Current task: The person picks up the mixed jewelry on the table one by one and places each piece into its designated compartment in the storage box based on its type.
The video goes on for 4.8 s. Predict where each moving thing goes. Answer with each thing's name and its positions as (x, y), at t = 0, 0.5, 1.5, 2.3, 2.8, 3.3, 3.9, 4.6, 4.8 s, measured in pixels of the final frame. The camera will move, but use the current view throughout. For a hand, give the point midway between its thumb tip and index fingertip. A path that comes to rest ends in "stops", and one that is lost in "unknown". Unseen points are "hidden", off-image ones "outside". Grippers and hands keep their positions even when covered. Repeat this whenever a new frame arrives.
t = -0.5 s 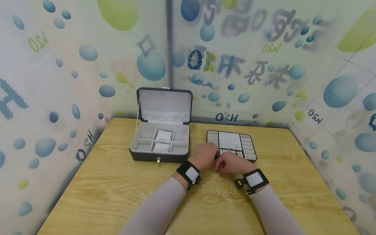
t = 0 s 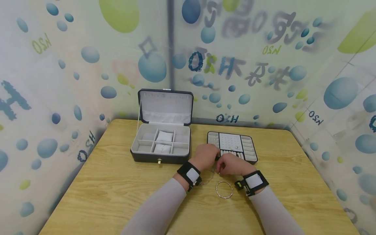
small silver earring: (219, 173) (220, 173) (224, 167) (227, 160) (228, 158) (232, 152) hidden hidden hidden
right hand: (216, 174) (218, 173) (223, 164) (225, 158) (227, 156) (230, 151) (233, 144) (231, 144) (230, 145)

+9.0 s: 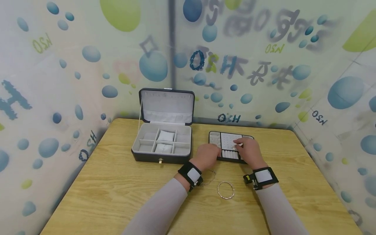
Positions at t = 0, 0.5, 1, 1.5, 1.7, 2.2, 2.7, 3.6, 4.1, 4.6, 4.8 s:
silver bangle: (226, 190) (226, 190) (226, 190) (226, 190) (226, 190) (226, 190) (226, 190) (226, 189) (227, 184) (231, 172) (232, 168)
right hand: (232, 144) (232, 146) (228, 159) (225, 168) (222, 173) (223, 181) (223, 182) (225, 181) (225, 176) (231, 166) (234, 163)

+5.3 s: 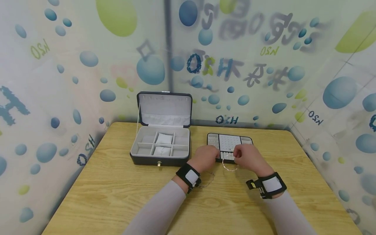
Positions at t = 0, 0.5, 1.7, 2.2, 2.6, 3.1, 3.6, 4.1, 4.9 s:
silver bangle: (230, 163) (228, 160) (224, 155) (221, 153) (218, 152) (205, 143) (192, 140) (182, 144) (179, 150)
left hand: (212, 159) (217, 151) (217, 148) (215, 146) (211, 144) (198, 138) (185, 135) (176, 139) (173, 144)
right hand: (233, 159) (232, 156) (228, 152) (225, 150) (222, 149) (215, 151) (202, 155) (192, 156) (183, 156)

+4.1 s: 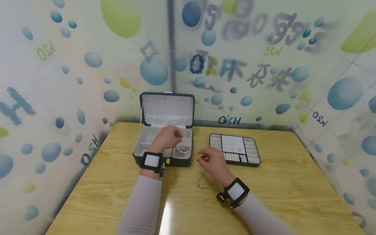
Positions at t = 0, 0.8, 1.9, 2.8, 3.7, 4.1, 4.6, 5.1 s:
silver bangle: (184, 145) (181, 151) (183, 152) stops
left hand: (178, 140) (175, 145) (180, 148) (180, 148) (183, 144) (193, 139) (206, 142) (205, 169)
right hand: (194, 157) (185, 156) (185, 156) (185, 156) (188, 156) (197, 156) (209, 170) (213, 173)

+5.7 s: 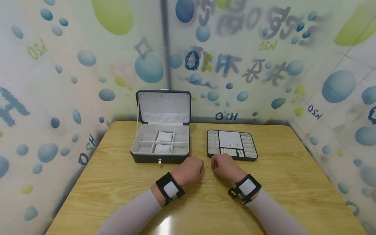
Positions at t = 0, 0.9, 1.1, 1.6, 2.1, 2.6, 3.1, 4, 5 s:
thin silver chain bracelet: (204, 175) (205, 175) (207, 170) (207, 169) (207, 166) stops
left hand: (194, 173) (196, 172) (200, 169) (207, 164) (205, 160) (203, 158) (198, 155) (199, 161) (203, 157)
right hand: (211, 169) (209, 165) (210, 163) (209, 160) (207, 160) (203, 163) (209, 157) stops

